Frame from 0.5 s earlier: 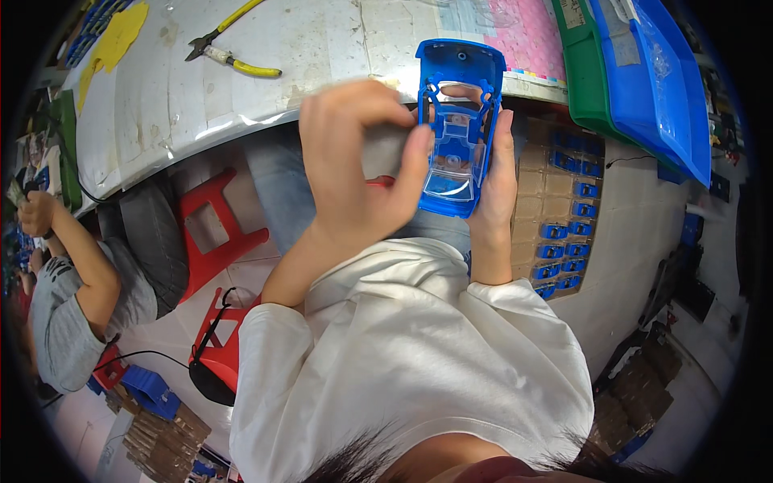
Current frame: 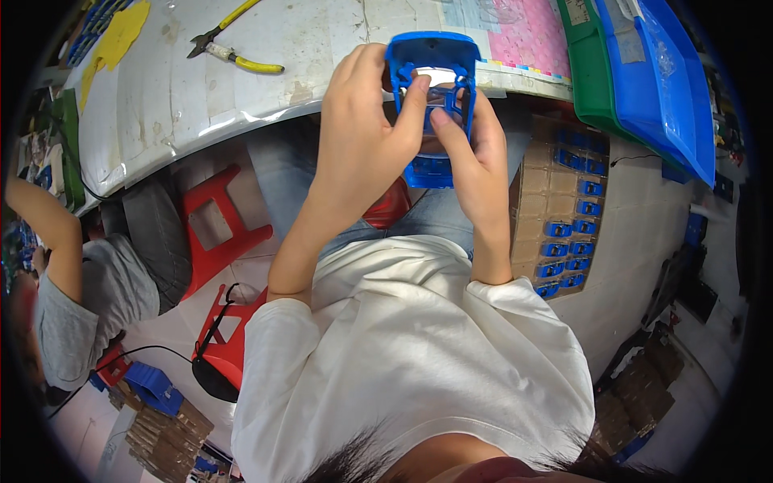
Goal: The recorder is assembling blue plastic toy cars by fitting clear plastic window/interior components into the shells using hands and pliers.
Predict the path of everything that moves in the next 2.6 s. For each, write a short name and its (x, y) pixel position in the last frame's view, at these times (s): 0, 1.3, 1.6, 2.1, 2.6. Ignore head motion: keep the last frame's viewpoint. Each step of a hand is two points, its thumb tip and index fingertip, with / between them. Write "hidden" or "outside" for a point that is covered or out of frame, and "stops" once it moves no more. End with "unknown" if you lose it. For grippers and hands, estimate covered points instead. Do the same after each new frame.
blue toy car shell with clear window insert: (432, 106) (422, 94) stops
left hand: (423, 86)/(404, 74) (412, 81)/(410, 63) (413, 82)/(407, 67) (405, 69)/(391, 58) (409, 72)/(393, 56)
right hand: (441, 108)/(432, 93) (433, 84)/(429, 80) (433, 87)/(437, 90) (425, 96)/(423, 76) (425, 113)/(420, 86)

